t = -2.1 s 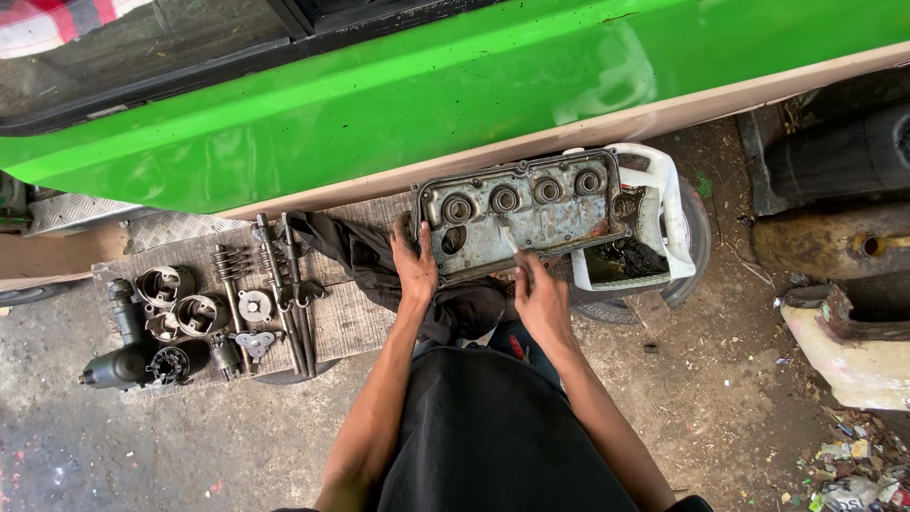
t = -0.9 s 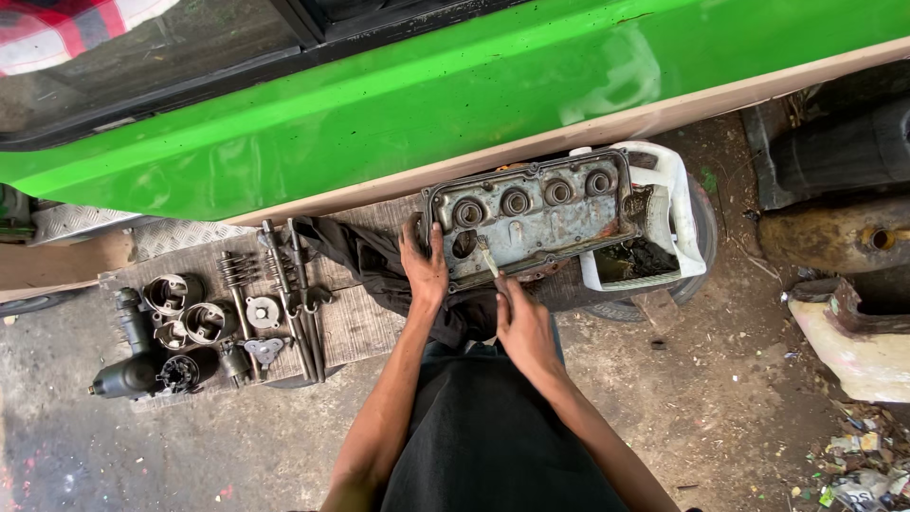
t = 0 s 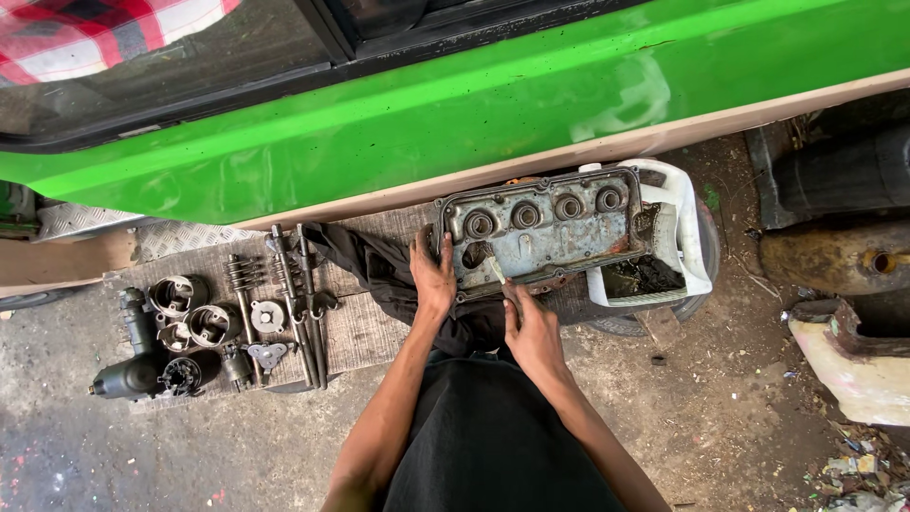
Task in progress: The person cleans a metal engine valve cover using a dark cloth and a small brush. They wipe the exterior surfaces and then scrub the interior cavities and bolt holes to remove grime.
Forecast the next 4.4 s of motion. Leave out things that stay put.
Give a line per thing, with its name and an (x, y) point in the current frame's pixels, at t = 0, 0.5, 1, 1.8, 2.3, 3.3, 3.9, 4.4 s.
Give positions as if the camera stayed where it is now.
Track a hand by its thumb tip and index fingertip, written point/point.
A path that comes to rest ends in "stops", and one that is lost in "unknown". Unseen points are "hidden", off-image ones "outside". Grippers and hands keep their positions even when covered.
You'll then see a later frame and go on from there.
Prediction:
small brush: (505, 284) (503, 279) (523, 281) (531, 278) (527, 273) (522, 284) (532, 263) (528, 262)
right hand: (509, 298)/(515, 277) (510, 294)/(516, 273) (519, 299)/(521, 279) (538, 304)/(538, 284) (530, 299)/(531, 278) (537, 303)/(533, 284) (544, 299)/(538, 277) (543, 297)/(535, 278)

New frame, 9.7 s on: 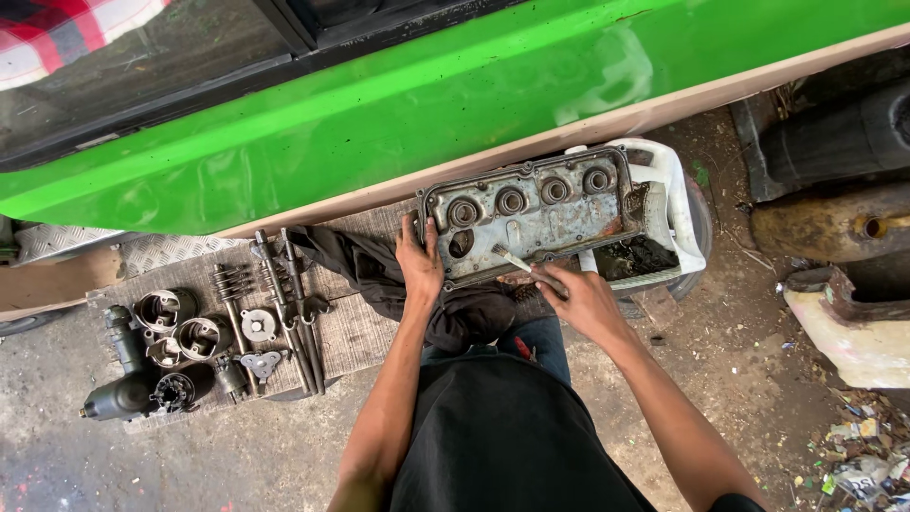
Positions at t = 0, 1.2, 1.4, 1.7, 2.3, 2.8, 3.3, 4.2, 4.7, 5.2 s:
small brush: (528, 269) (537, 252) (530, 243) (532, 222) (527, 225) (540, 215) (541, 227) stops
left hand: (428, 219)/(415, 210) (431, 221)/(415, 214) (426, 221)/(411, 215) (433, 228)/(411, 219) (464, 249)/(404, 230) (467, 256)/(408, 228) (467, 258)/(411, 230) (467, 260)/(410, 233) stops
right hand: (544, 284)/(545, 261) (558, 269)/(545, 250) (537, 248)/(543, 235) (526, 230)/(536, 213) (520, 230)/(522, 210) (524, 229)/(522, 215) (525, 234)/(523, 224) (526, 228)/(528, 222) (524, 233)/(527, 222) (519, 235)/(523, 228)

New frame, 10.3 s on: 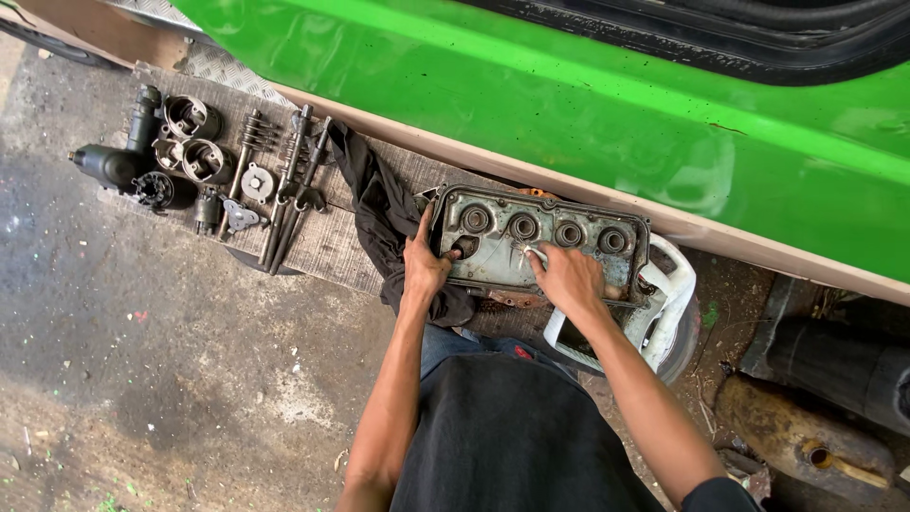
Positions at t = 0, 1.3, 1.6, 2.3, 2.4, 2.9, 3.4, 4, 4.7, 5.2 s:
metal engine valve cover: (542, 245) (555, 254) (561, 259) (525, 244) (524, 243) (522, 242) (530, 247) (529, 251) (518, 243) (523, 244)
small brush: (549, 260) (537, 300) (540, 299) (543, 283) (534, 282) (485, 274) (492, 275) (506, 285) (640, 299) (650, 257)
left hand: (460, 254)/(428, 201) (485, 217)/(459, 216) (497, 210)/(471, 194) (457, 192)/(429, 174) (455, 192)/(428, 173) (442, 181)/(426, 173) (455, 190)/(439, 185) (457, 188)/(437, 181) (443, 186)/(426, 176) (447, 186)/(428, 176)
right hand: (530, 254)/(540, 247) (521, 328)/(538, 302) (527, 328)/(546, 304) (528, 301)/(548, 286) (520, 299)/(540, 282) (479, 298)/(494, 277) (487, 275)/(507, 273) (508, 282)/(527, 280) (601, 299)/(610, 303) (626, 266)/(636, 273)

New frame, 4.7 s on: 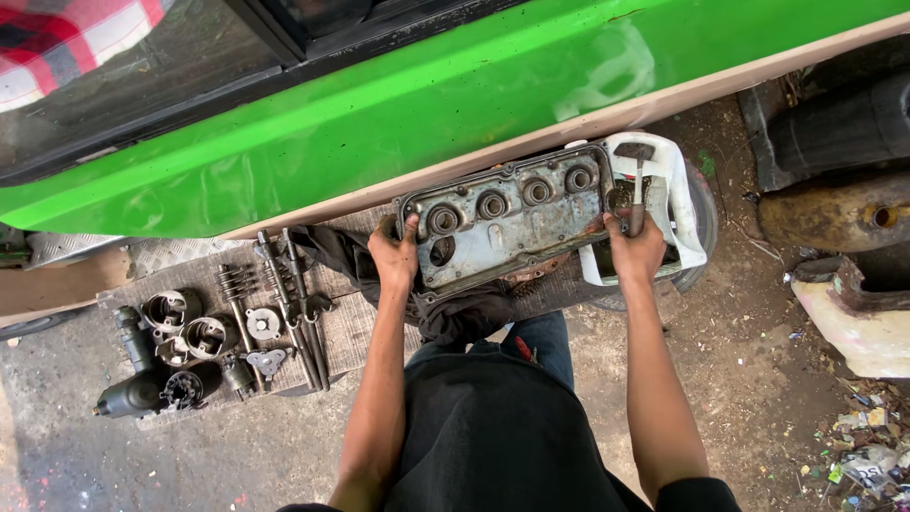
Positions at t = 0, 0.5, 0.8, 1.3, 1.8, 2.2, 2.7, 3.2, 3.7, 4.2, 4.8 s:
metal engine valve cover: (509, 220) (512, 220) (509, 223) (460, 231) (458, 233) (480, 228) (473, 223) (463, 212) (485, 223) (507, 220) (509, 230)
small brush: (637, 198) (621, 160) (625, 148) (581, 146) (555, 174) (474, 259) (473, 277) (487, 252) (506, 243) (491, 257) (510, 260)
left hand: (417, 217)/(397, 219) (420, 215)/(398, 218) (413, 215)/(398, 220) (354, 230)/(330, 230) (360, 224)/(347, 224) (399, 234)/(366, 223) (383, 252)/(352, 221) (389, 265)/(346, 242) (418, 287)/(379, 230) (422, 249)/(403, 214) (438, 246)/(421, 214)
right hand: (606, 220)/(616, 218) (607, 180)/(618, 180) (611, 176)/(621, 182) (563, 178)/(569, 176) (551, 202)/(565, 185) (459, 300)/(475, 258) (473, 282)/(477, 271) (472, 278)/(471, 253) (511, 252)/(502, 243) (486, 261)/(484, 249) (504, 262)/(503, 245)

